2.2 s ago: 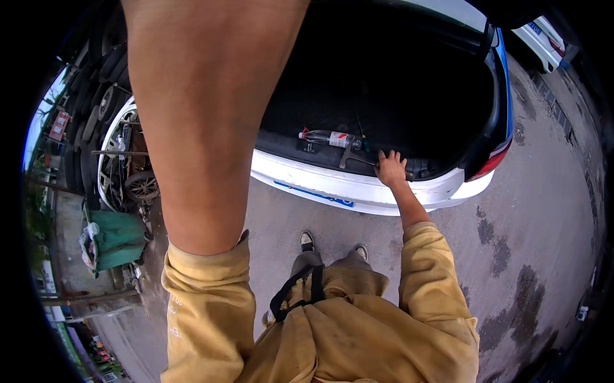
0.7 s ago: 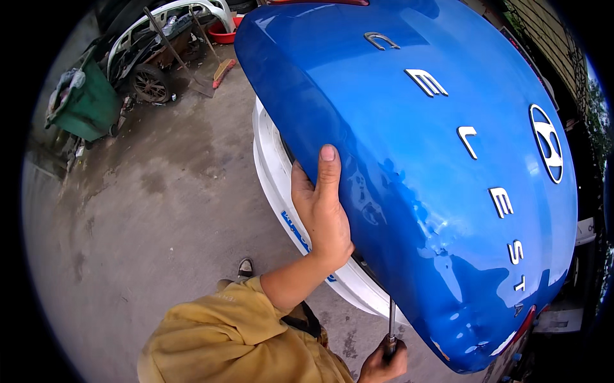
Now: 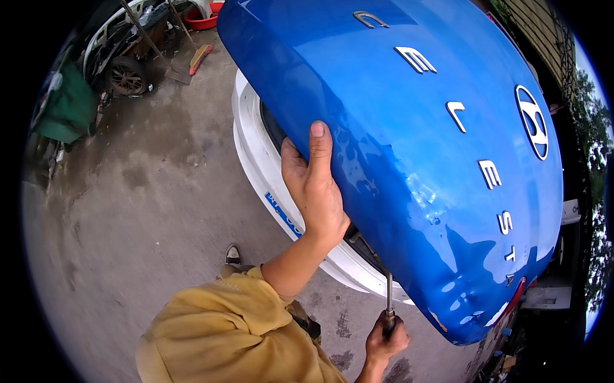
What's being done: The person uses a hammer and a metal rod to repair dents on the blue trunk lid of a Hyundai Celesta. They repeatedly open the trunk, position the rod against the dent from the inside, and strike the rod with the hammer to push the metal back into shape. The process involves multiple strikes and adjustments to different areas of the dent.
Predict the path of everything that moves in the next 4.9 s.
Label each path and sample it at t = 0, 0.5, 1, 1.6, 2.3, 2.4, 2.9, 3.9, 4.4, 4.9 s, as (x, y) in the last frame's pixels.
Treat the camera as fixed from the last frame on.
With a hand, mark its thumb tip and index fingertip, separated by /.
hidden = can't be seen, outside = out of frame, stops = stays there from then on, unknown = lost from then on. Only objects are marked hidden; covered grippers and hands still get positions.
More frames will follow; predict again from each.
blue trunk lid: (422, 153) (416, 138) (442, 142) (428, 133) (418, 147) (416, 136) (421, 150) (460, 179) (460, 176) (439, 176)
long metal rod with dark handle: (390, 295) (387, 308) (374, 290) (369, 292) (364, 294) (364, 295) (379, 293) (379, 280) (353, 282) (328, 271)
left hand: (314, 125)/(318, 123) (299, 129)/(308, 123) (302, 137)/(307, 127) (299, 132)/(298, 131) (306, 130)/(299, 129) (303, 130)/(298, 129) (310, 130)/(300, 121) (375, 141)/(366, 139) (406, 197)/(393, 218) (361, 167)/(367, 203)
right hand: (383, 315)/(385, 327) (388, 309)/(388, 316) (372, 317)/(376, 322) (380, 308)/(382, 316) (356, 313)/(357, 325) (356, 313)/(357, 321) (380, 313)/(380, 327) (355, 328)/(354, 340) (311, 320)/(317, 325) (297, 301)/(300, 310)

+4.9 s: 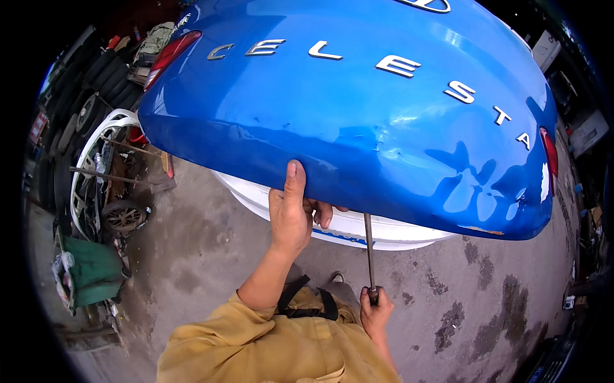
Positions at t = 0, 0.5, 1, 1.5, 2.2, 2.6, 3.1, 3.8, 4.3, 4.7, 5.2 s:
blue trunk lid: (360, 110) (335, 102) (326, 88) (369, 8) outside outside outside outside (356, 0) (362, 3) (351, 2)
long metal rod with dark handle: (370, 249) (354, 258) (362, 246) (438, 221) (374, 116) (388, 136) (382, 146) (323, 155) (324, 154) (355, 171) (392, 207)
left hand: (287, 160)/(326, 178) (309, 172)/(341, 198) (310, 150)/(335, 176) outside/(373, 26) outside outside outside outside outside outside (261, 41)/outside
right hand: (361, 291)/(369, 297) (318, 288)/(318, 299) (327, 296)/(329, 306) (368, 305)/(370, 317) (316, 227)/(330, 231) (336, 248)/(349, 252) (329, 249)/(340, 252) (260, 270)/(281, 263) (259, 266)/(277, 260) (292, 277)/(313, 272) (321, 298)/(335, 296)

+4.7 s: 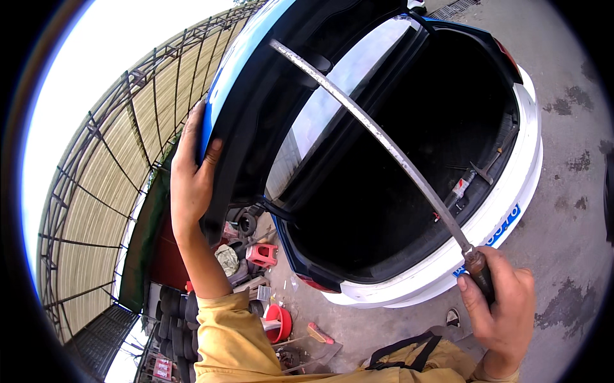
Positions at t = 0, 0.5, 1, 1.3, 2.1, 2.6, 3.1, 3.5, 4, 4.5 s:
blue trunk lid: (261, 86) (250, 90) (261, 140) (293, 144) (320, 154) (316, 163) (306, 155) (317, 154) (308, 133) (314, 136)
long metal rod with dark handle: (395, 153) (453, 138) (499, 172) (528, 175) (537, 164) (542, 151) (528, 133) (529, 137) (507, 189) (505, 192)
left hand: (220, 136)/(200, 102) (251, 161)/(227, 118) (284, 203)/(272, 155) (313, 225)/(314, 183) (329, 237)/(326, 197) (326, 231)/(327, 212) (325, 233)/(317, 204) (326, 224)/(318, 206) (321, 208)/(321, 178) (317, 213)/(320, 177)
right hand: (458, 288)/(471, 262) (504, 276)/(514, 259) (519, 281)/(525, 276) (550, 245)/(563, 233) (565, 187)/(581, 183) (551, 134)/(561, 136) (552, 138)/(559, 136) (543, 122)/(552, 121) (537, 256)/(552, 263) (530, 259)/(544, 261)

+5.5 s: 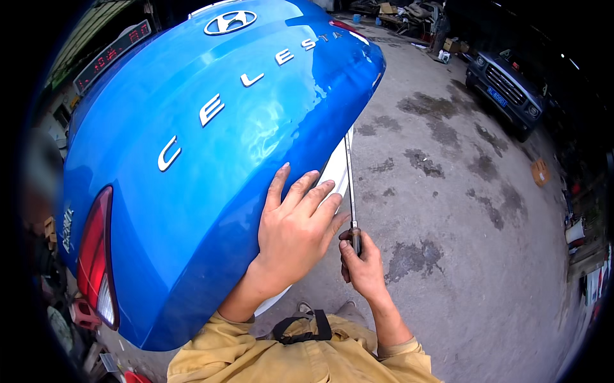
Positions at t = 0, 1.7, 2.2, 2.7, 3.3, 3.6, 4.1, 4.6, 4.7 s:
blue trunk lid: (216, 148) (228, 130) (223, 124) (224, 123) (220, 125) (223, 124) (231, 127) stops
long metal rod with dark handle: (351, 191) (346, 175) (344, 171) (332, 182) (332, 174) (340, 173) (343, 184) (336, 184) (334, 181)
left hand: (340, 216)/(336, 199) (357, 169)/(361, 183) (358, 166)/(360, 181) (350, 179)/(350, 194) (348, 173)/(349, 189) (355, 166)/(361, 183) (344, 134)/(349, 146) (344, 185)/(341, 174) (343, 182)/(340, 171)
right hand: (341, 242)/(341, 242) (353, 237)/(358, 227) (352, 241)/(356, 237) (321, 261)/(329, 246) (317, 255)/(324, 241) (341, 255)/(347, 235) (335, 235)/(340, 221) (315, 242)/(323, 229) (310, 248)/(316, 236)

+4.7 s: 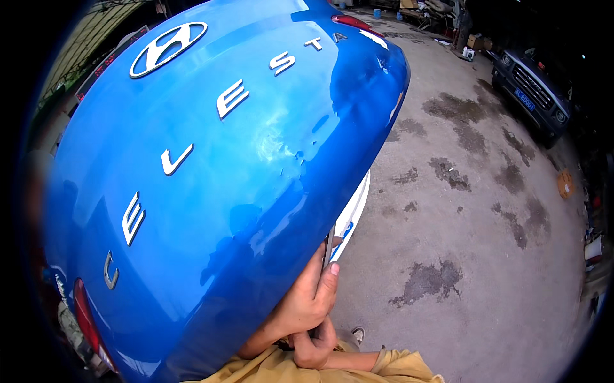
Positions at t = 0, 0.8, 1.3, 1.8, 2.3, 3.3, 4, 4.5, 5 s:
blue trunk lid: (211, 168) (205, 166) (212, 173) (205, 158) (220, 177) stops
long metal rod with dark handle: (328, 251) (329, 251) (327, 254) (320, 247) (317, 266) (295, 285) (295, 294) (273, 317) (280, 325)
left hand: (334, 265)/(334, 243) (341, 262)/(343, 241) (327, 265)/(327, 234) (332, 266)/(330, 235) (319, 350)/(298, 320) (275, 353)/(274, 344) (269, 353)/(269, 345) (262, 345)/(264, 350) (258, 360)/(262, 359)
right hand: (296, 324)/(304, 310) (306, 327)/(317, 315) (298, 325)/(303, 316) (294, 324)/(303, 310) (300, 336)/(300, 313) (280, 297)/(276, 292) (274, 309)/(264, 301) (281, 314)/(264, 298) (322, 191)/(318, 186)

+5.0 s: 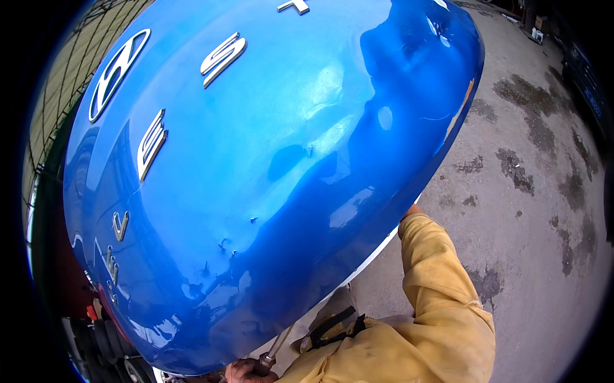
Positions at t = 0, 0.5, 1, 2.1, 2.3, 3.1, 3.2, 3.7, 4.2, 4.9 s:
long metal rod with dark handle: (278, 343) (289, 332) (298, 325) (303, 337) (301, 337) (301, 336) (304, 336) (303, 336) (299, 332) (295, 328)
pick hammer with dark handle: hidden (417, 228) (486, 281) (466, 338) (439, 335) (455, 341) (451, 349) (440, 350) (452, 347) (441, 261)
left hand: (245, 372)/(253, 369) (247, 375)/(255, 365) (252, 371)/(258, 360) (258, 372)/(262, 365) (256, 373)/(262, 364) (256, 374)/(261, 366) (257, 374)/(261, 366) (258, 374)/(261, 366) (253, 376)/(260, 365) (249, 376)/(258, 363)
right hand: (370, 181)/(366, 174) (415, 209)/(418, 210) (451, 303)/(436, 273) (419, 351)/(420, 314) (404, 348)/(408, 313) (409, 353)/(411, 311) (406, 358)/(405, 315) (387, 351)/(391, 314) (398, 358)/(400, 315) (427, 298)/(425, 278)

